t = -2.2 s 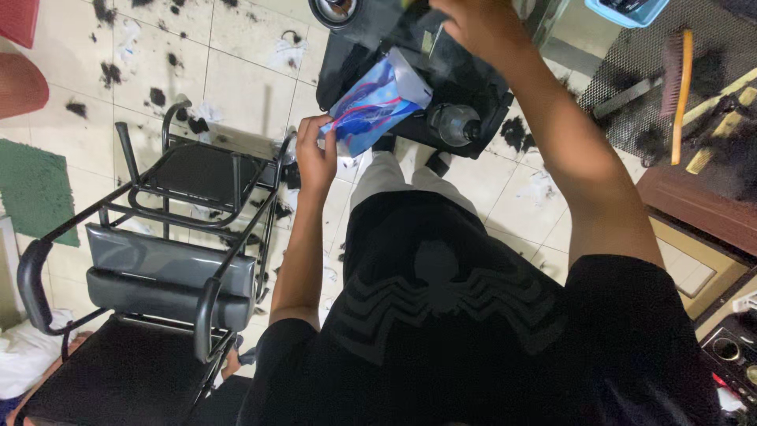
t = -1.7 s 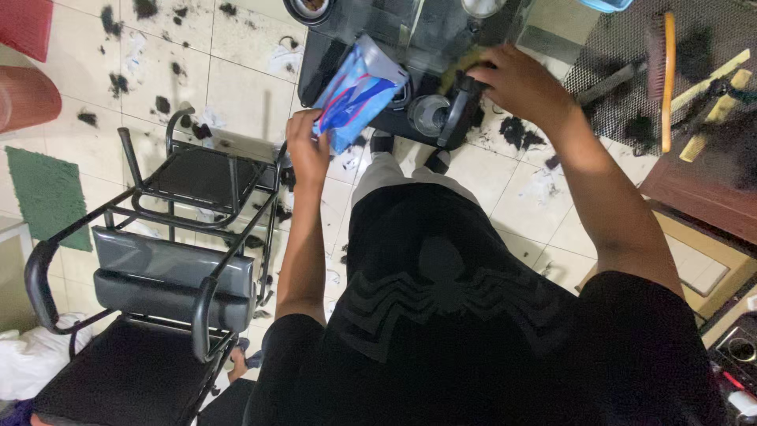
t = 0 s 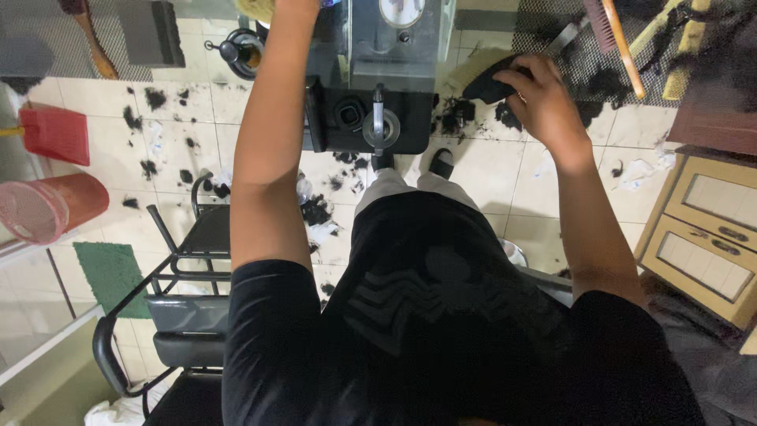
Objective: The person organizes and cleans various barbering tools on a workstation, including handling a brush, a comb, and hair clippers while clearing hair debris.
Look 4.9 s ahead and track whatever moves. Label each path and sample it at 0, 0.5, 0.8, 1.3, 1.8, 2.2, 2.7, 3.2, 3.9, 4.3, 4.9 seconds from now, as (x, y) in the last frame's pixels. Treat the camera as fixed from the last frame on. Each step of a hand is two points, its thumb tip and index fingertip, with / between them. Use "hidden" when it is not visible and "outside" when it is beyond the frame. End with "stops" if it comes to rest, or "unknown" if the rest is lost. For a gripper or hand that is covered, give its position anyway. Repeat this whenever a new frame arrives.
black neck duster brush with yellow bristles: (490, 78) (487, 56) (491, 54) (432, 7) outside outside (474, 8) (485, 16) (531, 46) (526, 53) (479, 30)
clear spray bottle with black trigger: (380, 124) (380, 124) (380, 124) (380, 124) (380, 124) (380, 124) (380, 124) (380, 124) (380, 124) (380, 124) (326, 119)
right hand: (508, 100)/(499, 77) (516, 84)/(505, 60) (514, 78)/(505, 51) (463, 29)/(458, 5) (437, 1)/outside (434, 18)/outside (485, 30)/(498, 10) (507, 35)/(516, 15) (558, 57)/(558, 47) (546, 69)/(561, 44) (501, 41)/(507, 21)

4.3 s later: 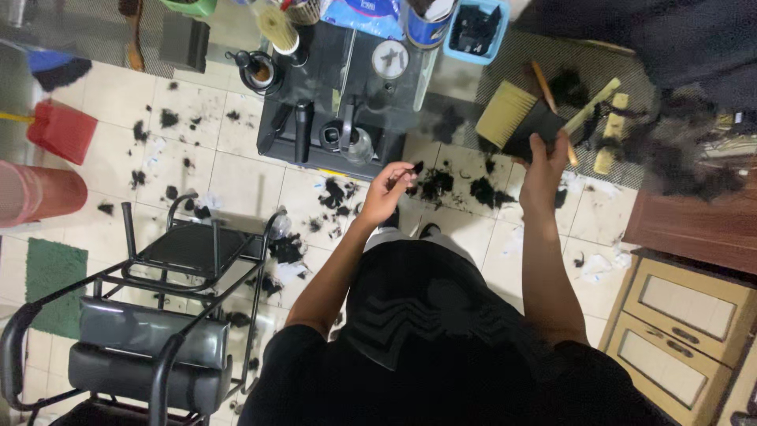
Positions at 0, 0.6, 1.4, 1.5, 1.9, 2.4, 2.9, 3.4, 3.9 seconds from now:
black neck duster brush with yellow bristles: (520, 122) (485, 96) (355, 80) (363, 92) (379, 83) (400, 90) (411, 106) (433, 103) (456, 110)
black cordless hair trimmer: (303, 130) (303, 130) (303, 130) (303, 130) (303, 130) (303, 130) (303, 130) (303, 130) (315, 115)
clear spray bottle with black trigger: (356, 141) (349, 135) (349, 121) (346, 120) (347, 115) (349, 112) (343, 106) (358, 109) (358, 109)
left hand: (406, 178)/(409, 168) (359, 148)/(339, 129) (373, 141)/(353, 122) (372, 142)/(353, 121) (376, 143)/(358, 119) (378, 144)/(356, 118) (370, 137)/(351, 115) (340, 141)/(317, 119) (325, 132)/(306, 121)
right hand: (536, 136)/(549, 121) (502, 107)/(508, 94) (364, 89)/(353, 74) (375, 105)/(361, 91) (396, 99)/(388, 79) (412, 107)/(403, 89) (426, 116)/(414, 98) (446, 112)/(443, 92) (468, 124)/(476, 106)

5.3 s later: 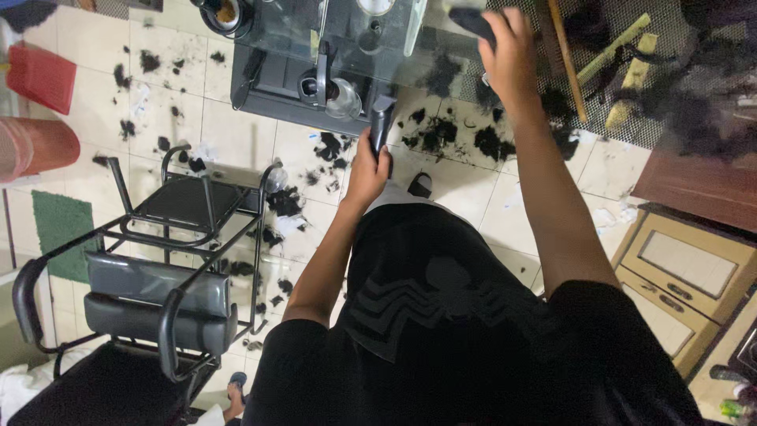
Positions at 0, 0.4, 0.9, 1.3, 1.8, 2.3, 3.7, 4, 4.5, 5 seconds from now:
black neck duster brush with yellow bristles: (471, 22) (462, 83) (431, 44) (463, 67) (453, 89) (438, 28) (484, 89) (505, 84) (511, 81) (456, 65)
black cordless hair trimmer: (381, 124) (387, 95) (390, 93) (383, 90) (385, 81) (385, 82) (416, 22) (414, 15) (397, 23) (397, 23)
left hand: (385, 149)/(372, 128) (393, 126)/(380, 100) (394, 120)/(381, 95) (388, 114)/(374, 91) (388, 107)/(374, 82) (389, 110)/(376, 88) (415, 51)/(401, 25) (415, 42)/(401, 16) (446, 69)/(439, 40) (411, 105)/(409, 104)
right hand: (481, 41)/(488, 17) (477, 97)/(474, 76) (443, 82)/(433, 63) (471, 92)/(467, 73) (464, 101)/(457, 83) (443, 72)/(438, 50) (492, 117)/(490, 99) (511, 119)/(519, 96) (520, 109)/(530, 86) (473, 87)/(479, 64)

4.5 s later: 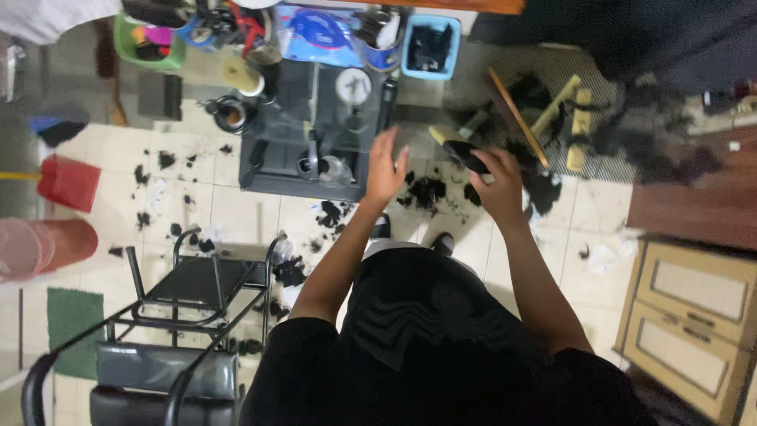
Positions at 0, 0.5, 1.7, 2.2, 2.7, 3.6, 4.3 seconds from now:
black neck duster brush with yellow bristles: (460, 151) (408, 147) (249, 232) (249, 231) (258, 235) (430, 191) (450, 175)
small black comb: (253, 164) (253, 164) (253, 164) (249, 173) (244, 205) (404, 212) (397, 158)
left hand: (405, 147)/(395, 126) (377, 181)/(376, 180) (213, 199)/(205, 193) (227, 191)/(216, 186) (227, 231)/(235, 224) (394, 218)/(405, 212) (385, 179)/(385, 169)
right hand: (473, 173)/(477, 154) (425, 162)/(426, 145) (268, 240)/(256, 225) (269, 242)/(258, 226) (277, 243)/(268, 226) (444, 198)/(453, 179) (460, 183)/(476, 165)

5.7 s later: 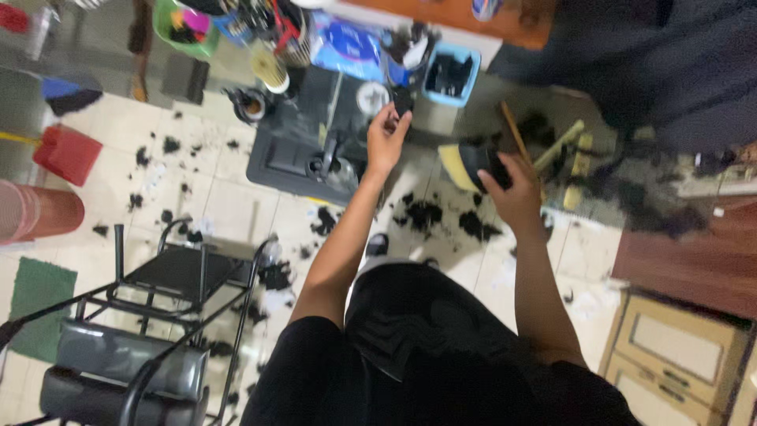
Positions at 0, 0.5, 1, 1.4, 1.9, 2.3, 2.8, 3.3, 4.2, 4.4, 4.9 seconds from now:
black neck duster brush with yellow bristles: (473, 166) (474, 136) (478, 138) (476, 141) (454, 163) (439, 177) (440, 198) (445, 202) (480, 169) (441, 123) (430, 142)
small black comb: (401, 102) (407, 47) (410, 51) hidden hidden hidden hidden hidden hidden hidden hidden
round black charging stand: (317, 167) (317, 167) (317, 167) (317, 167) (317, 167) (317, 167) (339, 160) (326, 164) (386, 176) (385, 172) (380, 164)
left hand: (409, 114)/(404, 106) (410, 57)/(402, 38) (414, 54)/(409, 39) (415, 60)/(409, 48) (396, 197)/(400, 200) (336, 202)/(344, 209) (344, 176)/(335, 148) (330, 176)/(319, 160) (394, 189)/(384, 166) (391, 183)/(381, 161) (387, 175)/(380, 153)
right hand: (481, 172)/(499, 154) (480, 144)/(495, 126) (483, 146)/(498, 131) (481, 149)/(498, 134) (461, 168)/(469, 150) (446, 183)/(455, 165) (447, 204)/(460, 191) (450, 209)/(465, 196) (487, 179)/(498, 166) (447, 138)/(453, 121) (431, 154)/(430, 135)

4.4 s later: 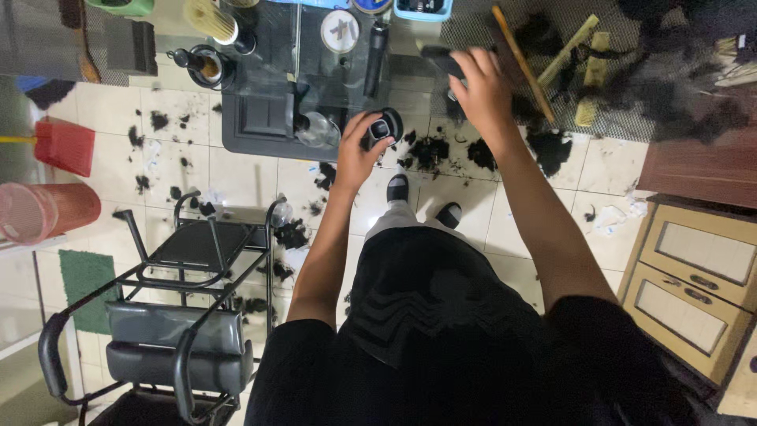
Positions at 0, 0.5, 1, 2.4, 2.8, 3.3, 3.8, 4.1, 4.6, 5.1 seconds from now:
black neck duster brush with yellow bristles: (444, 59) (432, 84) (457, 102) (443, 143) (439, 133) (412, 132) (397, 122) (400, 116) (396, 85) (394, 71)
round black charging stand: (383, 128) (380, 122) (381, 112) (443, 63) stops
clear spray bottle with black trigger: (312, 128) (312, 128) (312, 128) (312, 128) (345, 143) (327, 137) (330, 133) (328, 130) (281, 71) (283, 20)
left hand: (391, 140)/(377, 116) (385, 131)/(375, 106) (386, 122)/(375, 98) (376, 169)/(362, 156) (365, 146)/(341, 129) (341, 135)/(328, 124) (346, 140)/(330, 118) (347, 137)/(333, 115) (305, 76)/(284, 58) (306, 37)/(288, 18)
right hand: (451, 78)/(457, 55) (434, 99)/(431, 76) (457, 111)/(458, 89) (456, 148)/(459, 127) (452, 143)/(456, 120) (428, 138)/(435, 114) (413, 123)/(420, 103) (414, 117)/(420, 98) (407, 93)/(418, 73) (404, 80)/(416, 63)

